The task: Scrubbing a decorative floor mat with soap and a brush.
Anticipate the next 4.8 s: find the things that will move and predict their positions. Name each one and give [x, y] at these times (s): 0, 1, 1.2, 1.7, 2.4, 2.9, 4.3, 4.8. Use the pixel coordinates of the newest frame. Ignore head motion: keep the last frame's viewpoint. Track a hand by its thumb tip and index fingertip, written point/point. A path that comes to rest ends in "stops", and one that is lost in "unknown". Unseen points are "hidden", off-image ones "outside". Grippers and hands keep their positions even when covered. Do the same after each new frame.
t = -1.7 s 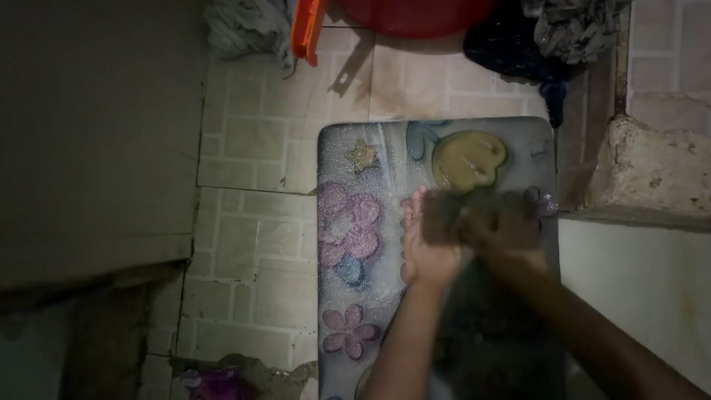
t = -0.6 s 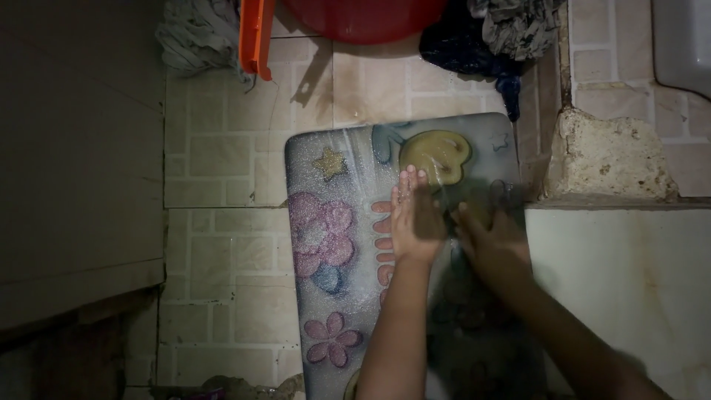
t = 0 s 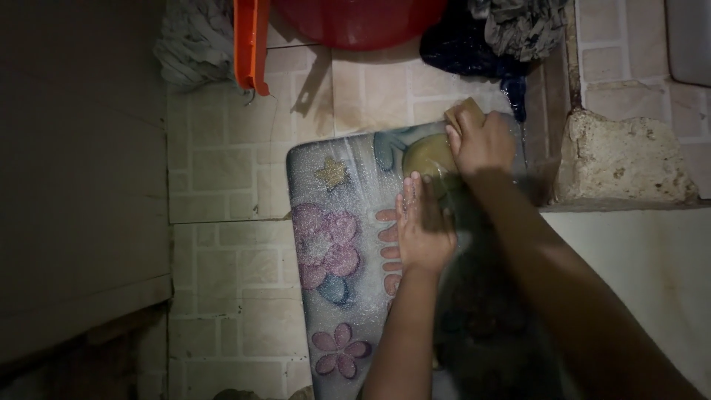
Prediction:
small tan scrub brush: [469, 120] [496, 160] [488, 128] [491, 203] [496, 178] [470, 171] [339, 209] [341, 220]
left hand: [446, 211]/[424, 178] [446, 212]/[425, 179] [445, 214]/[423, 180] [443, 213]/[421, 180] [443, 216]/[420, 182] [425, 223]/[403, 196] [363, 302]/[319, 281] [362, 300]/[317, 280]
right hand: [448, 130]/[458, 114] [474, 164]/[495, 142] [470, 132]/[486, 116] [469, 212]/[478, 194] [474, 180]/[494, 162] [451, 174]/[471, 154] [327, 223]/[324, 205] [333, 239]/[327, 221]

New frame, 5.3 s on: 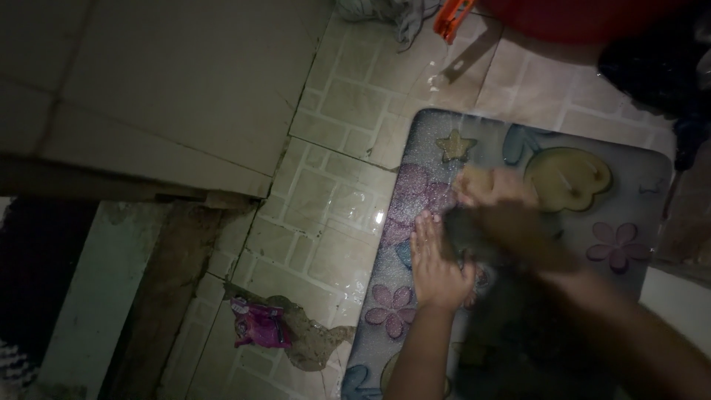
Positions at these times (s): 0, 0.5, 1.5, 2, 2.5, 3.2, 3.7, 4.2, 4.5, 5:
small tan scrub brush: [478, 184] [472, 133] [466, 121] [481, 236] [482, 132] [496, 236] [499, 131] [501, 172] [502, 242] [519, 130]
right hand: [466, 208]/[463, 193] [457, 143]/[464, 118] [448, 131]/[458, 114] [469, 254]/[459, 233] [463, 144]/[470, 122] [481, 247]/[485, 229] [482, 144]/[490, 123] [484, 182]/[491, 158] [489, 258]/[487, 235] [501, 144]/[511, 119]

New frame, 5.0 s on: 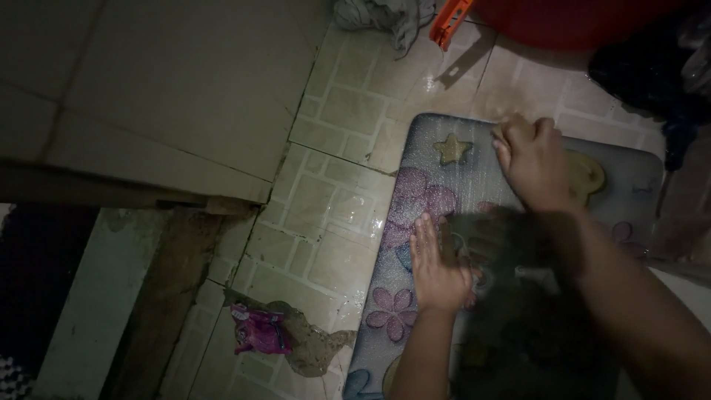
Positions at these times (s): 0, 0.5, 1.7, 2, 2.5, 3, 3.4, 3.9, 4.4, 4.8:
small tan scrub brush: [513, 134] [504, 203] [521, 175] [523, 253] [539, 138] [536, 175] [519, 229] [503, 135] [480, 220] [465, 217]
left hand: [460, 253]/[436, 217] [473, 257]/[448, 218] [481, 253]/[476, 215] [485, 243]/[474, 205] [490, 251]/[488, 206] [491, 248]/[489, 206] [493, 251]/[492, 206] [489, 253]/[483, 210] [476, 275]/[432, 229] [468, 280]/[423, 238]
right hand: [495, 148]/[506, 123] [486, 211]/[489, 192] [502, 184]/[515, 160] [504, 269]/[507, 243] [518, 145]/[532, 129] [514, 183]/[527, 159] [500, 248]/[502, 219] [482, 143]/[487, 121] [462, 237]/[464, 210] [444, 235]/[441, 218]

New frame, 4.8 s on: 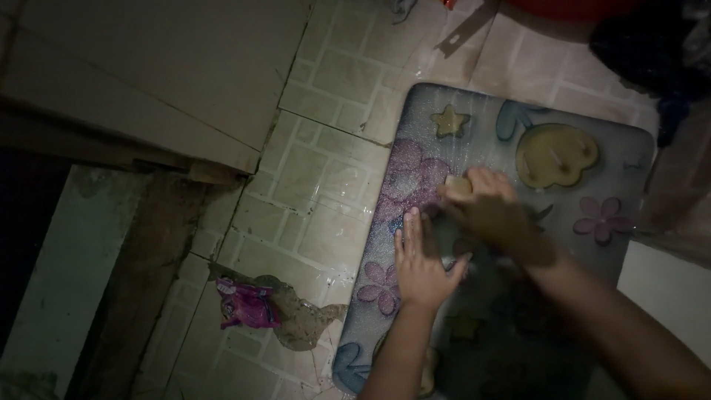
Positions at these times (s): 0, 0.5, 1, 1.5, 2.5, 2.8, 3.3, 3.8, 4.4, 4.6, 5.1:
small tan scrub brush: [464, 191] [460, 105] [451, 216] [454, 139] [452, 224] [453, 166] [444, 115] [463, 224] [477, 92] [475, 106] [464, 209]
left hand: [467, 255]/[421, 214] [463, 254]/[420, 215] [459, 257]/[422, 217] [464, 252]/[416, 216] [459, 259]/[413, 220] [460, 250]/[419, 216] [457, 249]/[417, 218] [451, 253]/[417, 215] [457, 243]/[418, 214] [457, 243]/[418, 213] [457, 253]/[423, 212]
right hand: [442, 210]/[440, 192] [437, 114]/[450, 105] [432, 229]/[427, 211] [433, 152]/[440, 137] [427, 234]/[432, 219] [431, 180]/[436, 165] [425, 120]/[432, 109] [441, 243]/[440, 227] [453, 97]/[462, 88] [452, 109]/[460, 98] [434, 221]/[440, 202]

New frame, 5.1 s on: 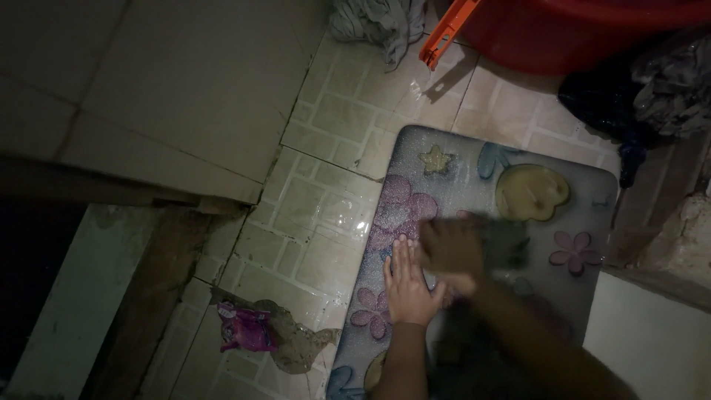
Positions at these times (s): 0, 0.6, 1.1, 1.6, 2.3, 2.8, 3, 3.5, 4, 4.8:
small tan scrub brush: [447, 237] [438, 122] [473, 224] [579, 169] [591, 146] [503, 241] [505, 197] [517, 118] [488, 233] [495, 113]
left hand: [442, 279]/[410, 239] [441, 264]/[404, 236] [440, 254]/[412, 227] [531, 210]/[516, 170] [495, 145]/[484, 110] [457, 176]/[437, 143] [453, 178]/[437, 144] [454, 179]/[439, 148] [448, 223]/[440, 184] [440, 226]/[436, 193]
right hand: [419, 248]/[426, 230] [423, 122]/[435, 113] [447, 229]/[455, 219] [557, 161]/[568, 165] [570, 133]/[585, 136] [484, 238]/[489, 230] [475, 200]/[485, 189] [495, 112]/[507, 112] [456, 232]/[469, 225] [473, 109]/[486, 109]

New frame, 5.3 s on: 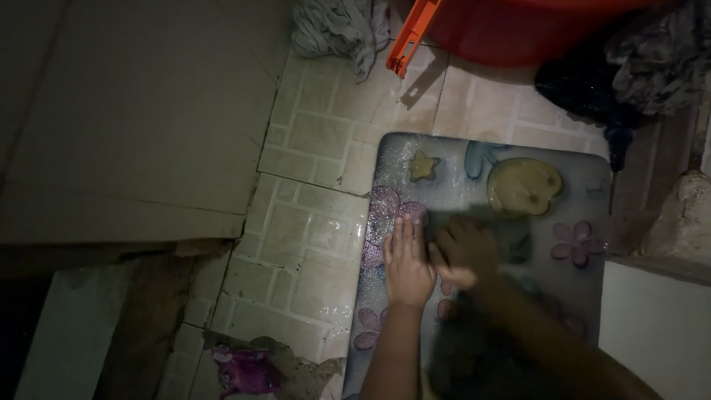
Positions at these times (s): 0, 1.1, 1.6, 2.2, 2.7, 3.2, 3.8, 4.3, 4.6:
small tan scrub brush: [459, 241] [437, 217] [417, 172] [420, 147] [525, 206] [591, 120] [624, 171] [608, 214] [631, 144]
left hand: [422, 256]/[415, 219] [410, 242]/[394, 218] [417, 242]/[398, 217] [420, 234]/[400, 209] [486, 211]/[466, 178] [552, 139]/[540, 109] [585, 193]/[589, 147] [570, 246]/[561, 199] [571, 243]/[561, 195]
right hand: [432, 248]/[440, 240] [410, 215]/[422, 214] [396, 180]/[403, 173] [397, 146]/[409, 141] [491, 204]/[499, 202] [567, 110]/[573, 114] [596, 154]/[609, 157] [575, 204]/[594, 202] [605, 134]/[618, 134]

